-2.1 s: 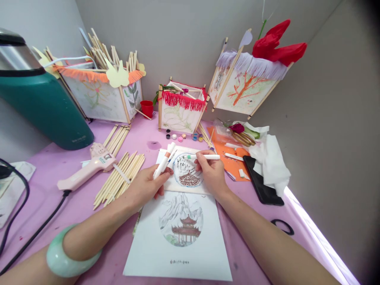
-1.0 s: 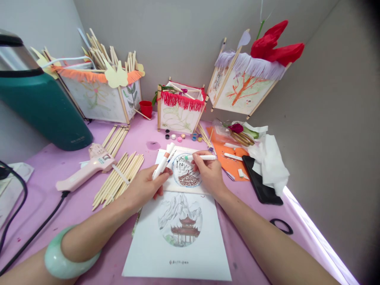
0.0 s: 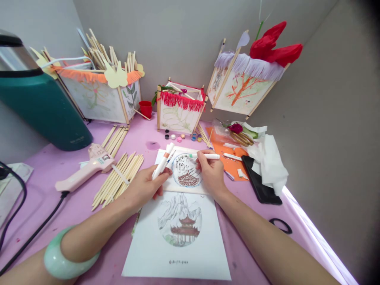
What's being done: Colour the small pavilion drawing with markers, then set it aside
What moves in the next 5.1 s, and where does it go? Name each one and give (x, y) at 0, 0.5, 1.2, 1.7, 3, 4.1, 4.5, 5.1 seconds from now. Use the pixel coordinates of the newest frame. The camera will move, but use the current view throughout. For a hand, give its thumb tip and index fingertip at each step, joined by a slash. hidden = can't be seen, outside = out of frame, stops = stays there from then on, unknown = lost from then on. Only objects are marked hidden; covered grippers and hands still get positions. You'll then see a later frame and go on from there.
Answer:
white marker with green tip: (204, 156) (205, 157) (207, 158) (208, 158) (215, 156) (219, 156) (213, 158) (212, 158)
right hand: (200, 153)/(199, 156) (202, 154)/(200, 157) (203, 154)/(201, 159) (205, 155)/(204, 160) (211, 153)/(209, 158) (213, 153)/(212, 158) (208, 155)/(207, 159) (208, 155)/(208, 160)

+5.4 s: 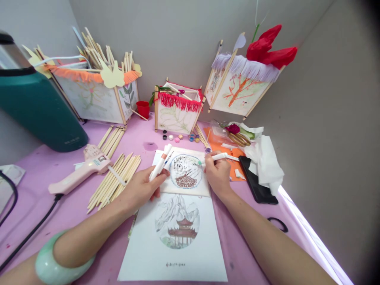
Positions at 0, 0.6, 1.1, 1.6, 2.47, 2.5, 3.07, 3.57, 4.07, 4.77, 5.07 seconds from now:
white marker with green tip: (213, 158) (214, 158) (214, 158) (208, 159) (206, 160) (206, 160) (203, 160) (202, 160) (202, 162) stops
right hand: (208, 156)/(207, 161) (210, 156)/(209, 161) (210, 155)/(209, 160) (204, 156)/(203, 161) (201, 157)/(200, 162) (201, 157)/(200, 163) (199, 158)/(198, 163) (198, 158)/(197, 161) (196, 159)/(196, 164) (194, 161)/(192, 162) (194, 162)/(193, 165)

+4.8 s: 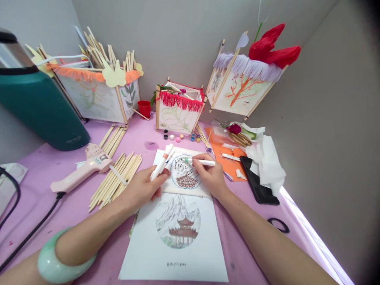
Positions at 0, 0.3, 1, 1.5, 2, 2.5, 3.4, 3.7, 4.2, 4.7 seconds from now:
white marker with green tip: (200, 162) (201, 162) (203, 162) (200, 166) (198, 164) (199, 163) (202, 163) (205, 162) (207, 162) (208, 161)
right hand: (195, 161)/(194, 161) (195, 162)/(194, 164) (196, 160)/(195, 163) (194, 164)/(193, 166) (193, 164)/(191, 164) (193, 163)/(192, 165) (197, 161)/(197, 166) (200, 160)/(199, 164) (202, 159)/(201, 164) (204, 158)/(203, 164)

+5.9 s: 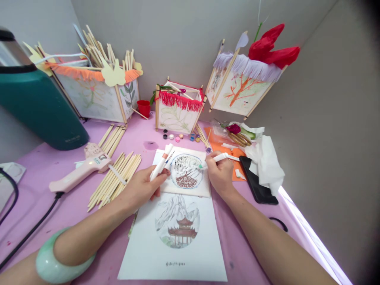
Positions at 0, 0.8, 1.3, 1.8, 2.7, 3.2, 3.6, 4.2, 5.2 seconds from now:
white marker with green tip: (213, 160) (209, 163) (210, 163) (212, 162) (213, 160) (214, 159) (207, 163) (206, 163) (203, 164)
right hand: (209, 158)/(208, 164) (205, 161)/(204, 167) (207, 163)/(207, 169) (209, 161)/(209, 167) (209, 158)/(207, 164) (210, 156)/(209, 163) (202, 161)/(202, 167) (200, 160)/(200, 166) (196, 163)/(196, 168)

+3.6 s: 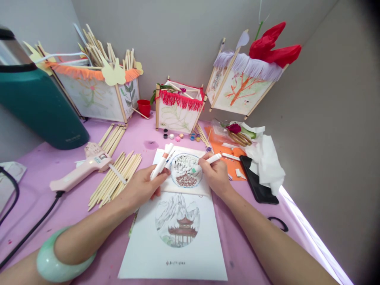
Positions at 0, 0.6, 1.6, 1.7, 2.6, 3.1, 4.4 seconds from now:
white marker with green tip: (207, 162) (206, 162) (203, 164) (202, 165) (198, 169) (193, 166) (197, 166)
right hand: (202, 160)/(202, 167) (201, 160)/(200, 166) (197, 162)/(197, 168) (195, 163)/(196, 168) (190, 168)/(191, 173) (188, 167)/(186, 168) (191, 165)/(188, 164)

